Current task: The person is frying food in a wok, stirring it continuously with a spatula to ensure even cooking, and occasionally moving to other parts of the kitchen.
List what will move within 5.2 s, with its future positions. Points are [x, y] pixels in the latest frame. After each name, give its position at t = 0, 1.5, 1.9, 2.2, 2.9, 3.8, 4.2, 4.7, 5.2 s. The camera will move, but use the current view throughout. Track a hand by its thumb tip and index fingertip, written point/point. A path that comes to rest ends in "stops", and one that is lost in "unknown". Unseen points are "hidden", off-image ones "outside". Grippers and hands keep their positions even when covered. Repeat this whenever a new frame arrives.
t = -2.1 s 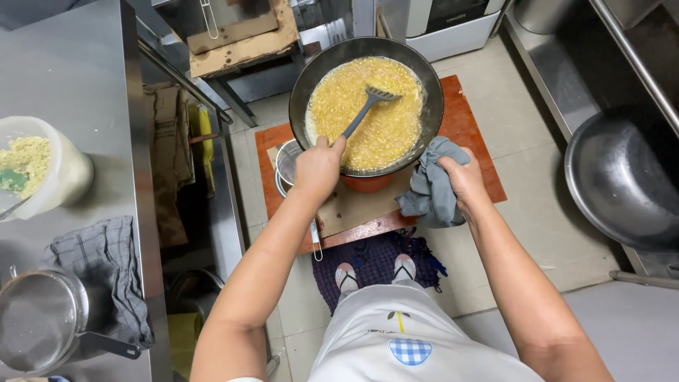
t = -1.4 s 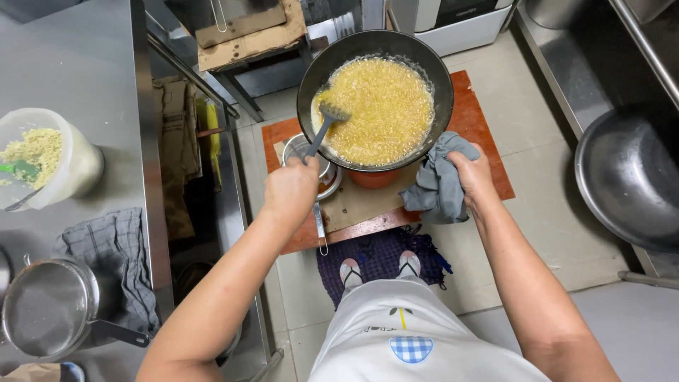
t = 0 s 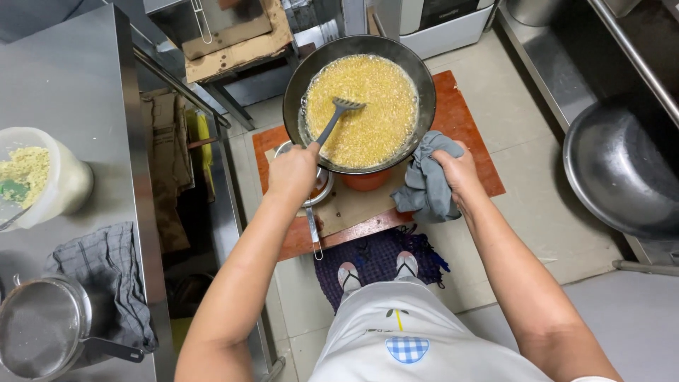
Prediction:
dark gray slotted spatula: [332, 122] [320, 170] [353, 150] [364, 125] [353, 137] [318, 170] [341, 139] [349, 107] [316, 132]
left hand: [314, 161]/[313, 159] [280, 195]/[287, 188] [328, 185]/[331, 180] [345, 164]/[343, 159] [332, 179]/[333, 175] [284, 199]/[292, 196] [318, 176]/[320, 171] [329, 149]/[329, 145] [298, 172]/[301, 170]

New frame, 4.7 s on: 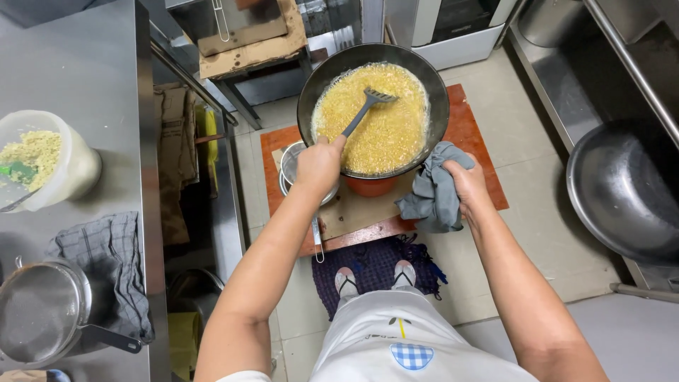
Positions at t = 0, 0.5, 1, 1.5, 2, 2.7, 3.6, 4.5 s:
dark gray slotted spatula: [362, 112] [328, 134] [326, 164] [332, 160] [347, 121] [353, 145] [343, 171] [363, 111]
left hand: [339, 153]/[339, 148] [307, 173]/[310, 171] [296, 196]/[303, 196] [301, 194]/[310, 189] [324, 157]/[329, 153] [325, 186]/[330, 183] [312, 199]/[320, 196] [345, 153]/[349, 146]

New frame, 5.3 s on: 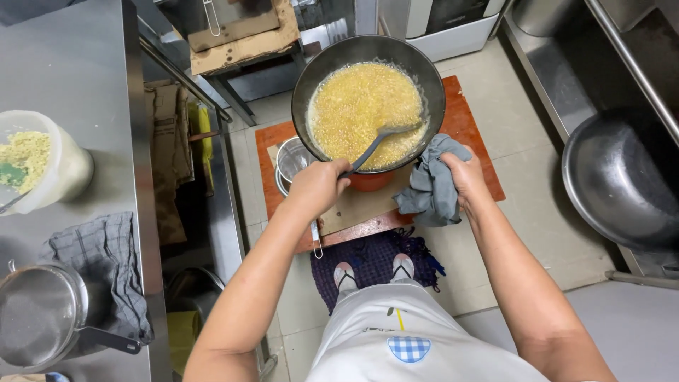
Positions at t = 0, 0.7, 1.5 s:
dark gray slotted spatula: [371, 147] [319, 165] [364, 112]
left hand: [348, 183]/[349, 173] [283, 191]/[290, 181] [332, 154]/[339, 146]

